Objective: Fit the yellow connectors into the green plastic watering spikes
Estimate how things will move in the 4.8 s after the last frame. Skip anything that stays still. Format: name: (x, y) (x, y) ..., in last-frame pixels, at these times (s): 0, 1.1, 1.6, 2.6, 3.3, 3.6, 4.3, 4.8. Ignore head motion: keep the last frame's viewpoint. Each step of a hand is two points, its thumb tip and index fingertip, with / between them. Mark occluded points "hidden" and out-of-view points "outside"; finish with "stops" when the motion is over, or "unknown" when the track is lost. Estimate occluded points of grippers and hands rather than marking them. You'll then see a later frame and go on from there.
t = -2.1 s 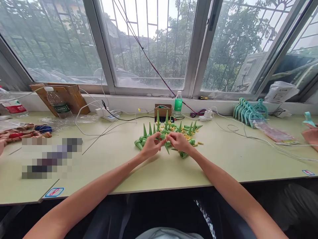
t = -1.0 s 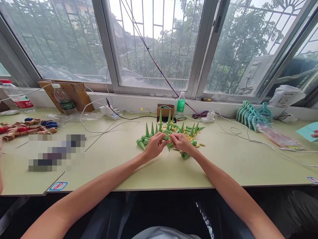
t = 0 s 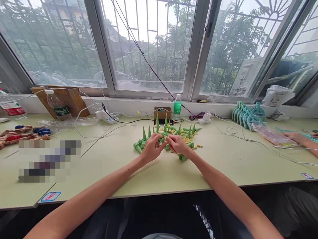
left hand: (166, 142)/(164, 140) (163, 137)/(163, 140) (166, 143)/(164, 138) (164, 144)/(164, 135) (161, 136)/(160, 137) (161, 133)/(161, 138) (164, 138)/(162, 138) (164, 139)/(163, 138)

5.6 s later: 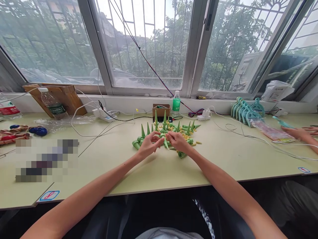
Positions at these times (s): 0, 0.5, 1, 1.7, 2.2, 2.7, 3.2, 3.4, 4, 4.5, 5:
green plastic watering spike with yellow connector: (165, 142) (165, 142) (164, 141) (165, 141) (164, 140) (161, 136) (160, 135) (160, 135) (162, 138) stops
left hand: (165, 139)/(162, 136) (166, 141)/(161, 136) (166, 141)/(161, 136) (166, 141)/(162, 137) (165, 141)/(163, 138) (163, 138)/(160, 132) (157, 131)/(158, 137) (158, 131)/(158, 138) (160, 134)/(162, 137) (160, 135)/(162, 137) (160, 138)/(162, 135)

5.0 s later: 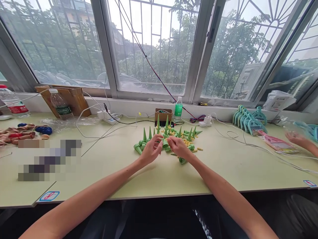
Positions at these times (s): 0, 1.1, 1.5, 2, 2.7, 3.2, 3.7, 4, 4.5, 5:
left hand: (163, 142)/(164, 139) (165, 144)/(162, 137) (161, 136)/(159, 142) (164, 138)/(162, 151) (167, 144)/(162, 145) (167, 146)/(162, 141) (165, 145)/(164, 142) (165, 144)/(161, 142) (164, 141)/(162, 147) (162, 137)/(161, 149)

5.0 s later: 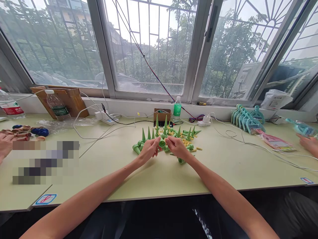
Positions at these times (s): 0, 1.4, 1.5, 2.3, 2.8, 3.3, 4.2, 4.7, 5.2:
green plastic watering spike with yellow connector: (162, 143) (163, 140) (163, 140) (162, 140) (162, 140) (165, 145) (165, 147) stops
left hand: (161, 137)/(159, 150) (166, 145)/(162, 143) (166, 146)/(162, 143) (165, 142)/(161, 140) (159, 139)/(161, 139) (163, 140)/(162, 141) (164, 142)/(162, 141) (166, 144)/(162, 142) (166, 145)/(163, 144)

